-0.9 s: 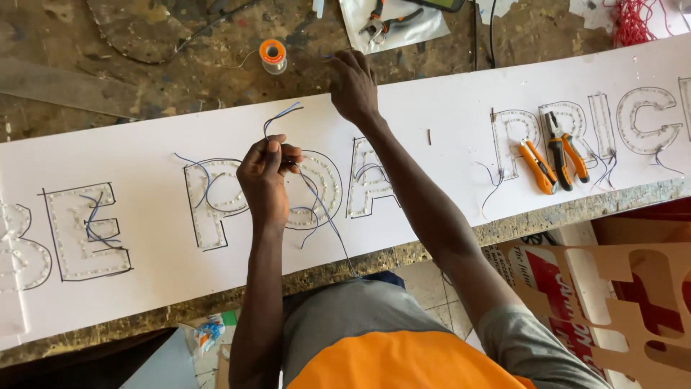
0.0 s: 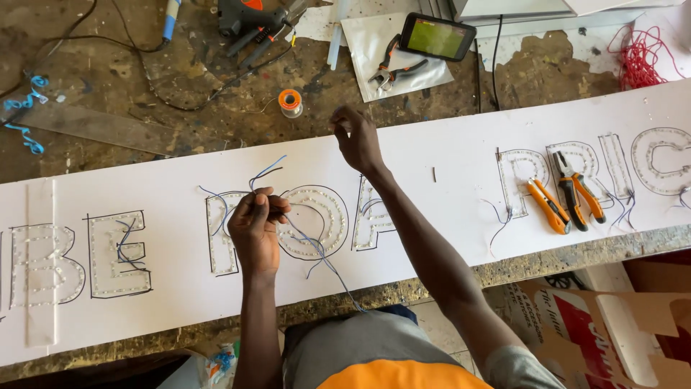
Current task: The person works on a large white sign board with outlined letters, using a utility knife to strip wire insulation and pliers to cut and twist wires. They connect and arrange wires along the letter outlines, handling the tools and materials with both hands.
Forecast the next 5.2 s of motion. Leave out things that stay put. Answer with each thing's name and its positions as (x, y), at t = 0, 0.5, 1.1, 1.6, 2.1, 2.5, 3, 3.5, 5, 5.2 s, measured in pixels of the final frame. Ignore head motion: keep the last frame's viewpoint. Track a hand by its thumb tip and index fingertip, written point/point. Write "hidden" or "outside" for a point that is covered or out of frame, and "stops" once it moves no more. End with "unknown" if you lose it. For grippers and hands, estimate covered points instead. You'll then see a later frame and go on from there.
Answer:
long blue and black wire: (279, 214) (175, 274) (71, 353) (85, 335) (103, 312) (116, 300) (132, 292) (185, 272) (431, 248) (468, 237)
short blue and black wire piece: hidden (258, 198) (78, 282) outside outside outside outside outside hidden hidden
left hand: (262, 197)/(270, 191) (142, 262)/(150, 252) (28, 351)/(38, 337) (65, 331)/(71, 319) (116, 292)/(124, 283) (134, 289)/(146, 277) (137, 276)/(157, 270) (194, 252)/(204, 253) (431, 239)/(441, 244) (464, 227)/(473, 231)
right hand: (333, 125)/(332, 121) (264, 189)/(264, 185) (90, 272)/(98, 263) (66, 268)/(62, 272) (62, 305)/(47, 305) (80, 283)/(74, 287) (103, 276)/(94, 273) (168, 248)/(155, 238) (444, 225)/(444, 223) (480, 212)/(481, 204)

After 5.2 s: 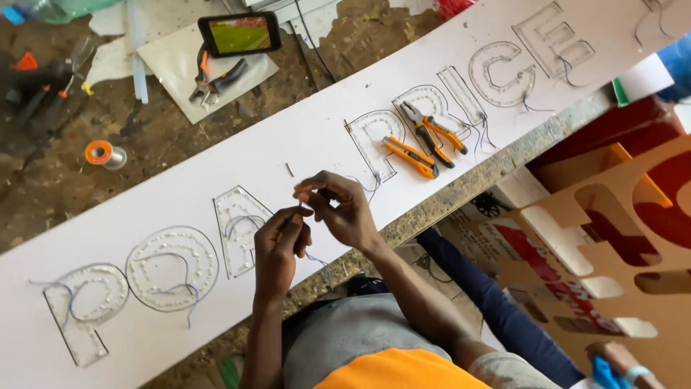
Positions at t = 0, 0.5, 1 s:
long blue and black wire: (301, 224) (300, 232) (276, 257)
orange and black combination pliers: (431, 133) (416, 119) (303, 203)
left hand: (298, 214)/(311, 214) (288, 212)/(297, 202) (261, 237)/(271, 227)
right hand: (300, 195)/(294, 187) (412, 132)/(413, 109) (291, 213)/(270, 180)

